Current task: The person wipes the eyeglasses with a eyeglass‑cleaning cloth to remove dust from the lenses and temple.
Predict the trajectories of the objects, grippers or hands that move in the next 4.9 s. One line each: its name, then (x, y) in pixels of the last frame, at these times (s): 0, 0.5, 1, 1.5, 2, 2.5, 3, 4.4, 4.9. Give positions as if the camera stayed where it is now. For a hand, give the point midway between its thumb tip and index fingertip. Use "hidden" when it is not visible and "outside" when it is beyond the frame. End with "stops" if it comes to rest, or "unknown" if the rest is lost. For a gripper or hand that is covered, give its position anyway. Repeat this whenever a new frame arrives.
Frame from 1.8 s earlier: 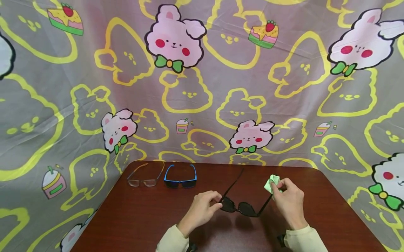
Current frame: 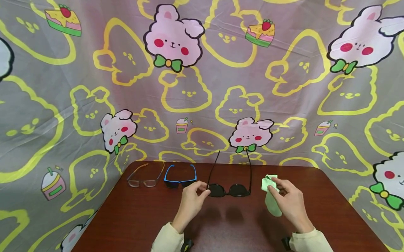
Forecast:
black sunglasses: (228, 190) (228, 187) (230, 187) (233, 185) (233, 185) (234, 185) (236, 186) (238, 188) (238, 189)
light green cleaning cloth: (271, 194) (260, 193) (252, 190) (250, 188) stops
left hand: (209, 190) (211, 190) (214, 191) (216, 190) (217, 189) (218, 190) (220, 190) (222, 193) (223, 194)
right hand: (271, 183) (261, 189) (252, 190) (252, 189) (251, 191) (249, 192) (246, 192) (245, 193) (249, 192)

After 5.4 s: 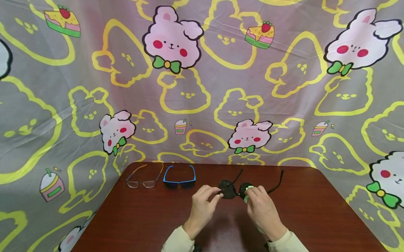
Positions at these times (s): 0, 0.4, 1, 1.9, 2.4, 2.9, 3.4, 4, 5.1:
light green cleaning cloth: (248, 193) (247, 195) (244, 198) (245, 194) (239, 193) (238, 191) (235, 192) (236, 193) (233, 196)
right hand: (249, 197) (248, 199) (245, 202) (243, 192) (238, 196) (236, 193) (232, 200) (234, 201) (230, 201)

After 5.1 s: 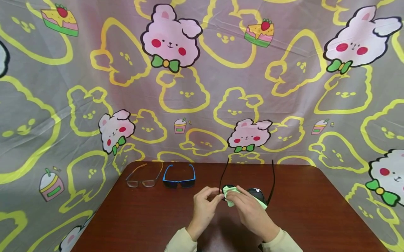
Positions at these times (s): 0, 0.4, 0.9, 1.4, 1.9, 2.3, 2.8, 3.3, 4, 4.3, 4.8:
black sunglasses: (244, 193) (244, 194) (243, 195) (244, 195) (243, 197) (242, 198) (235, 197) (230, 200) (225, 210) (222, 209) (221, 215)
light green cleaning cloth: (232, 195) (231, 195) (231, 194) (231, 193) (231, 194) (233, 199) (231, 204) (236, 200) (239, 197) (236, 193) (233, 191)
right hand: (230, 200) (228, 198) (229, 196) (231, 196) (232, 196) (233, 200) (231, 203) (237, 199) (241, 197) (238, 196) (233, 197)

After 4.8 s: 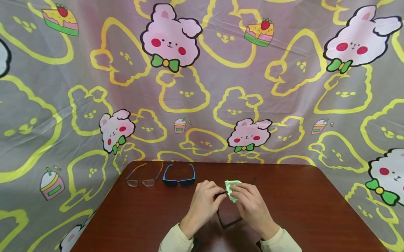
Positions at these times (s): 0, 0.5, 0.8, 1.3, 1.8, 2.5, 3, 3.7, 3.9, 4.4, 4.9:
black sunglasses: (221, 214) (219, 217) (220, 219) (220, 220) (218, 221) (216, 222) (215, 224) (214, 227) (213, 227) (211, 227) (207, 226)
light green cleaning cloth: (233, 190) (232, 194) (232, 194) (232, 194) (235, 195) (242, 195) (247, 196) (255, 203) (255, 203) (257, 205) (262, 205)
right hand: (232, 196) (231, 197) (231, 196) (231, 196) (234, 197) (242, 196) (246, 195) (249, 197) (250, 198) (251, 199) (256, 197)

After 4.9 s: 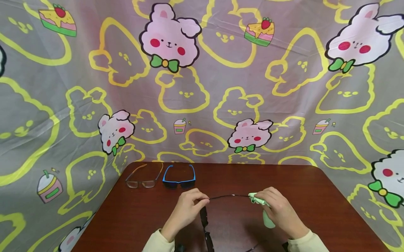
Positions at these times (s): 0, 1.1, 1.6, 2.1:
black sunglasses: (207, 229) (166, 235) (160, 235) (160, 232)
light green cleaning cloth: (263, 207) (285, 220) (290, 224) (288, 224)
left hand: (209, 202) (158, 211) (146, 217) (143, 221)
right hand: (256, 199) (277, 205) (280, 208) (277, 209)

